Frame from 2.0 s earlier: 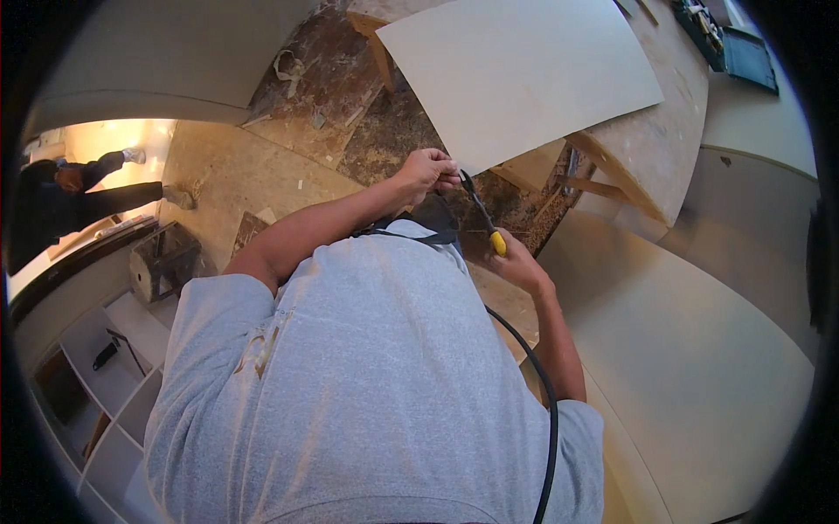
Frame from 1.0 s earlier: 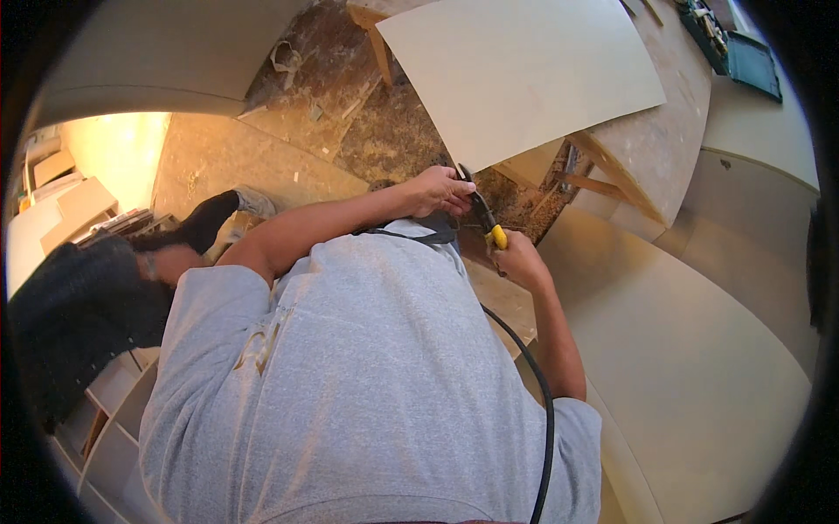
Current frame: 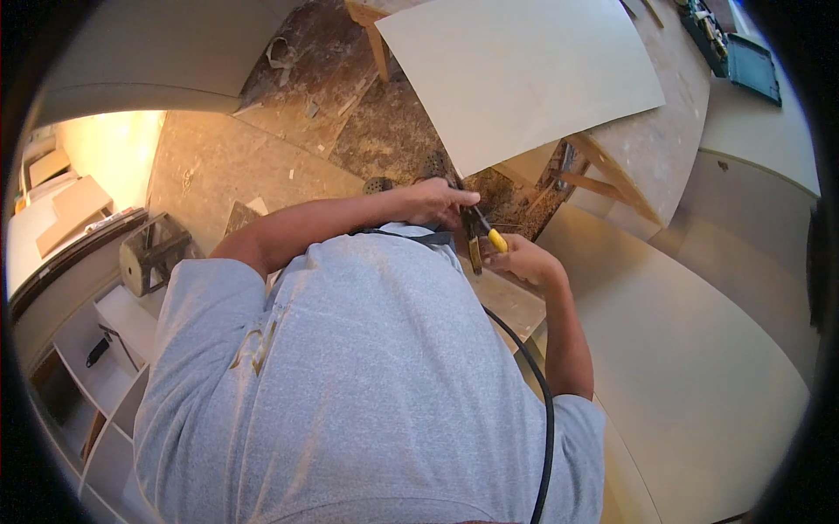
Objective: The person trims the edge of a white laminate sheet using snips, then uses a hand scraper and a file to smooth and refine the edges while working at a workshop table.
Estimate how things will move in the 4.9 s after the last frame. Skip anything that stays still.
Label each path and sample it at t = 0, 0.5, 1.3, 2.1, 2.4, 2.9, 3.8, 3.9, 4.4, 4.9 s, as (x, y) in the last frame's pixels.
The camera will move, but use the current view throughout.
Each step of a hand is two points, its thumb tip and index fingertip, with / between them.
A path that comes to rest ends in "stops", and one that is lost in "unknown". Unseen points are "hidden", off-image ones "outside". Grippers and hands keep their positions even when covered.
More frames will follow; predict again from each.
yellow-handled snips: (477, 224) (479, 240) (478, 244) (473, 226) (479, 219) (479, 215) stops
left hand: (475, 191)/(471, 197) (459, 167)/(455, 177) (452, 169)/(457, 167) (455, 160)/(459, 167) (457, 171)/(455, 171) (454, 168)/(452, 166) (456, 169)/(455, 164) (453, 166)/(453, 162) (454, 154)/(454, 155) (452, 152)/(454, 156)
right hand: (488, 259)/(485, 253) (484, 277)/(471, 256) (467, 275)/(463, 257) (475, 269)/(473, 235) (480, 260)/(478, 232) (481, 251)/(480, 227) (483, 249)/(482, 216) stops

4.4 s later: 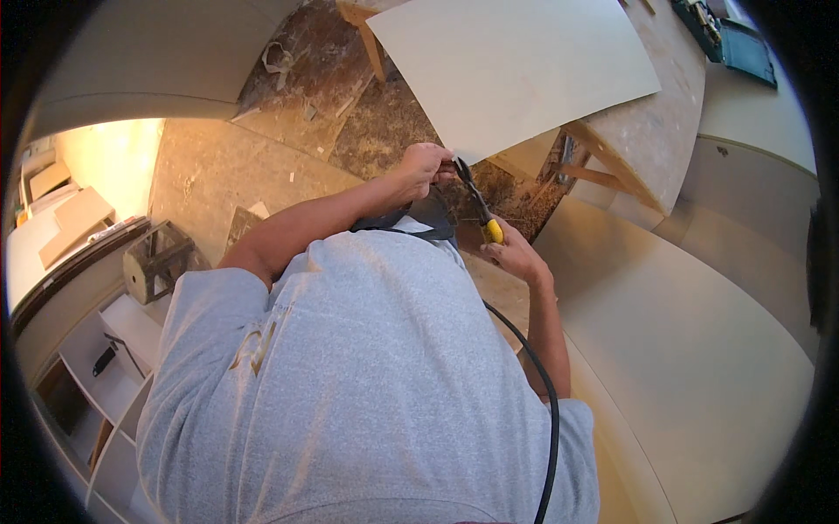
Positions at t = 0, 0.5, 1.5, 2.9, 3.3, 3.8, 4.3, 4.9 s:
yellow-handled snips: (480, 204) (478, 203) (476, 200) (477, 233) (481, 234) (489, 229) (476, 225) (477, 217)
left hand: (453, 148)/(453, 149) (451, 146)/(453, 151) (449, 146)/(448, 149) (443, 149)/(434, 156) (454, 161)/(460, 158) (457, 161)/(460, 158) (471, 202)/(472, 204) (458, 164)/(459, 161)
right hand: (485, 244)/(481, 209) (482, 244)/(480, 209) (477, 238)/(480, 213) (475, 272)/(477, 245) (476, 273)/(476, 250) (482, 270)/(485, 247) (471, 250)/(477, 238) (482, 260)/(477, 229)

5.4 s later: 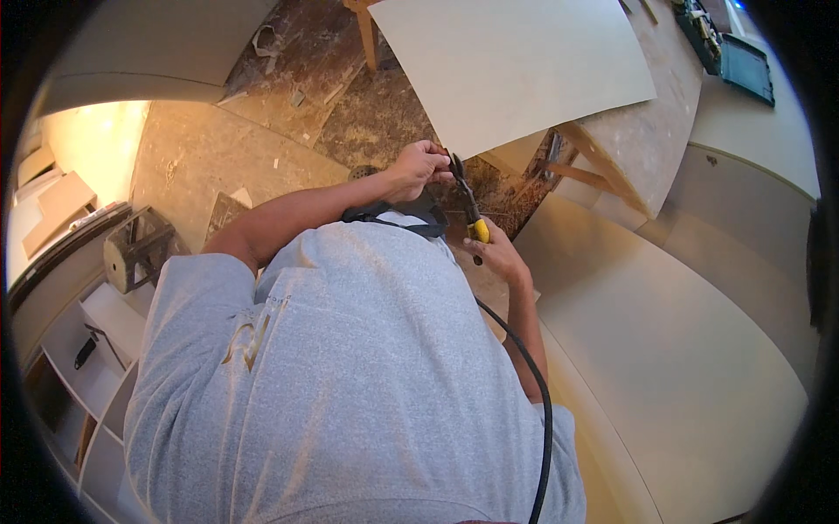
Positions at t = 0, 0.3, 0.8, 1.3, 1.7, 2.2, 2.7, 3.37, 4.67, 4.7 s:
yellow-handled snips: (468, 204) (469, 199) (472, 200) (470, 197) (471, 198) (472, 197) (469, 194) (473, 212) (487, 239) (487, 240)
left hand: (449, 155)/(446, 151) (448, 152)/(445, 151) (449, 151)/(445, 149) (447, 132)/(446, 142) (444, 132)/(448, 145) (446, 133)/(449, 146) (476, 184)/(471, 192) (471, 199)/(456, 210) (454, 162)/(460, 154) (453, 164)/(460, 154)
right hand: (465, 241)/(467, 222) (470, 238)/(473, 214) (476, 239)/(476, 213) (476, 238)/(479, 212) (476, 237)/(476, 212) (475, 230)/(477, 217) (469, 230)/(470, 230) (483, 245)/(485, 242) (472, 257)/(474, 242) (472, 257)/(474, 244)

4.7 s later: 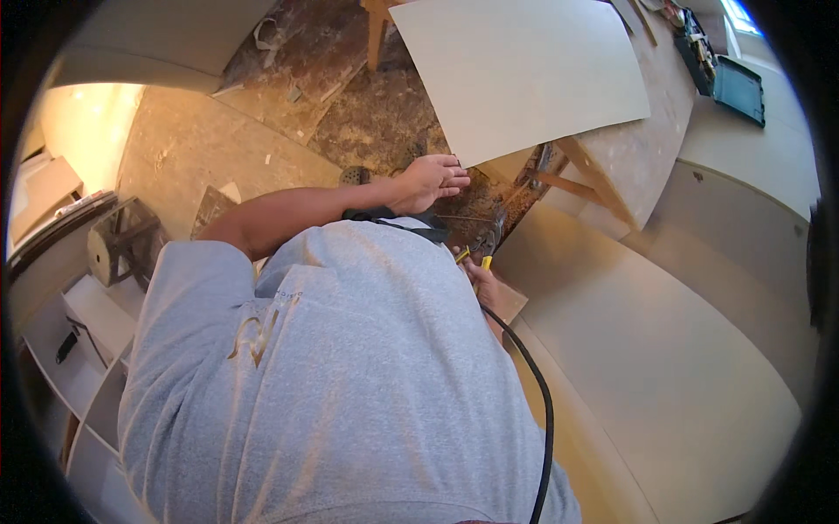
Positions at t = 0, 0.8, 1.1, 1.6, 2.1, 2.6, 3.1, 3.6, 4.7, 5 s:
yellow-handled snips: (482, 245) (475, 210) (473, 202) (472, 199) (472, 199) (473, 198) (473, 197) (471, 193) stops
left hand: (457, 169)/(462, 160) (455, 166)/(456, 164) (456, 164)/(453, 164) (457, 164)/(452, 159) (458, 165)/(452, 160) (459, 165)/(453, 160) (455, 157)/(449, 157) (473, 166)/(467, 171) (444, 126)/(442, 133) (443, 125)/(442, 133)
right hand: (469, 260)/(470, 248) (479, 251)/(475, 218) (472, 240)/(470, 217) (473, 235)/(474, 217) (477, 237)/(477, 218) (484, 231)/(482, 217) (475, 232)/(478, 221) stops

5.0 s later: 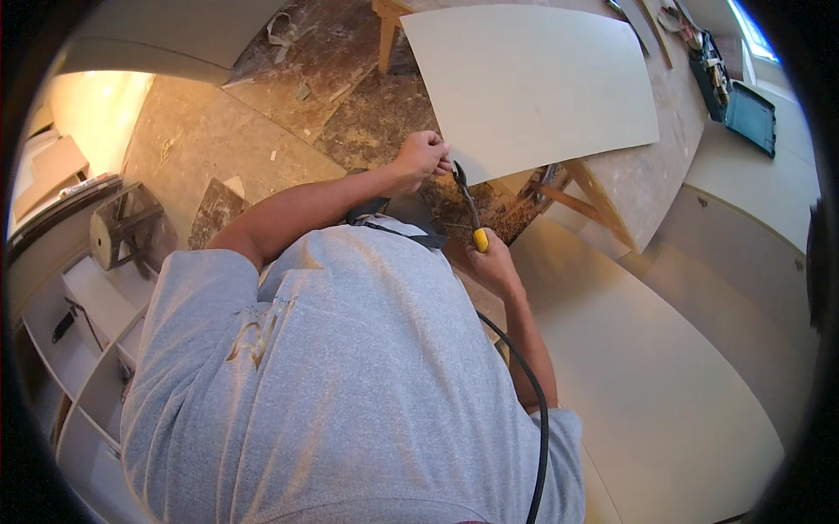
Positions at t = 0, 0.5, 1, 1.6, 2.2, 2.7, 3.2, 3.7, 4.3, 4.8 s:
yellow-handled snips: (471, 207) (471, 207) (468, 201) (468, 202) (469, 204) (471, 200) (443, 220) (439, 211) (472, 210) (470, 203)
left hand: (448, 140)/(447, 148) (453, 148)/(447, 153) (465, 173)/(460, 176) (459, 166)/(455, 174) (457, 166)/(451, 170) (452, 158)/(447, 162) (418, 177)/(412, 168) (449, 190)/(445, 191) (444, 132)/(443, 140) (447, 134)/(444, 142)
right hand: (471, 244)/(477, 238) (472, 243)/(478, 237) (470, 241)/(475, 242) (466, 244)/(467, 235) (470, 241)/(474, 232) (474, 234)/(483, 234) (448, 269)/(442, 258) (429, 250)/(430, 217) (468, 254)/(469, 245) (465, 243)/(470, 235)

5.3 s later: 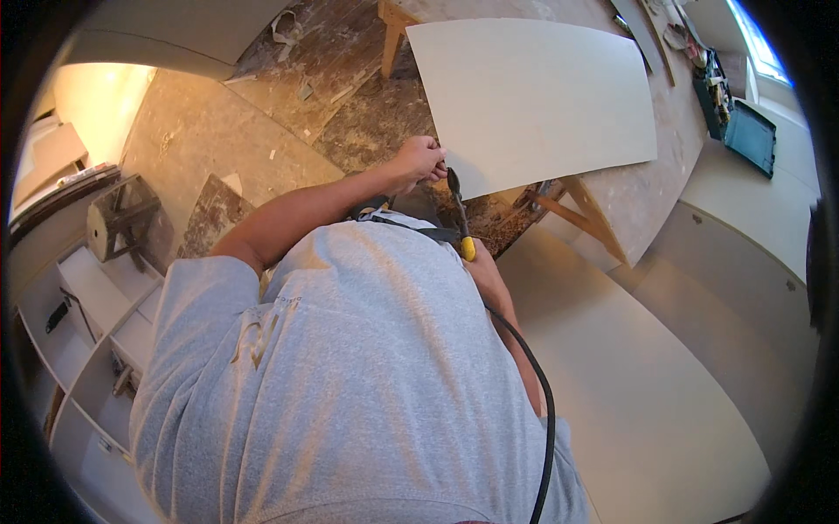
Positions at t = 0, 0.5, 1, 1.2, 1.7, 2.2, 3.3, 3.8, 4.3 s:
yellow-handled snips: (460, 215) (463, 214) (464, 210) (464, 209) (466, 208) (464, 205) (463, 202) stops
right hand: (452, 251)/(459, 244) (458, 253)/(466, 243) (454, 250)/(460, 239) (457, 249)/(466, 239) (463, 251)/(461, 240) (453, 236)/(454, 235) stops

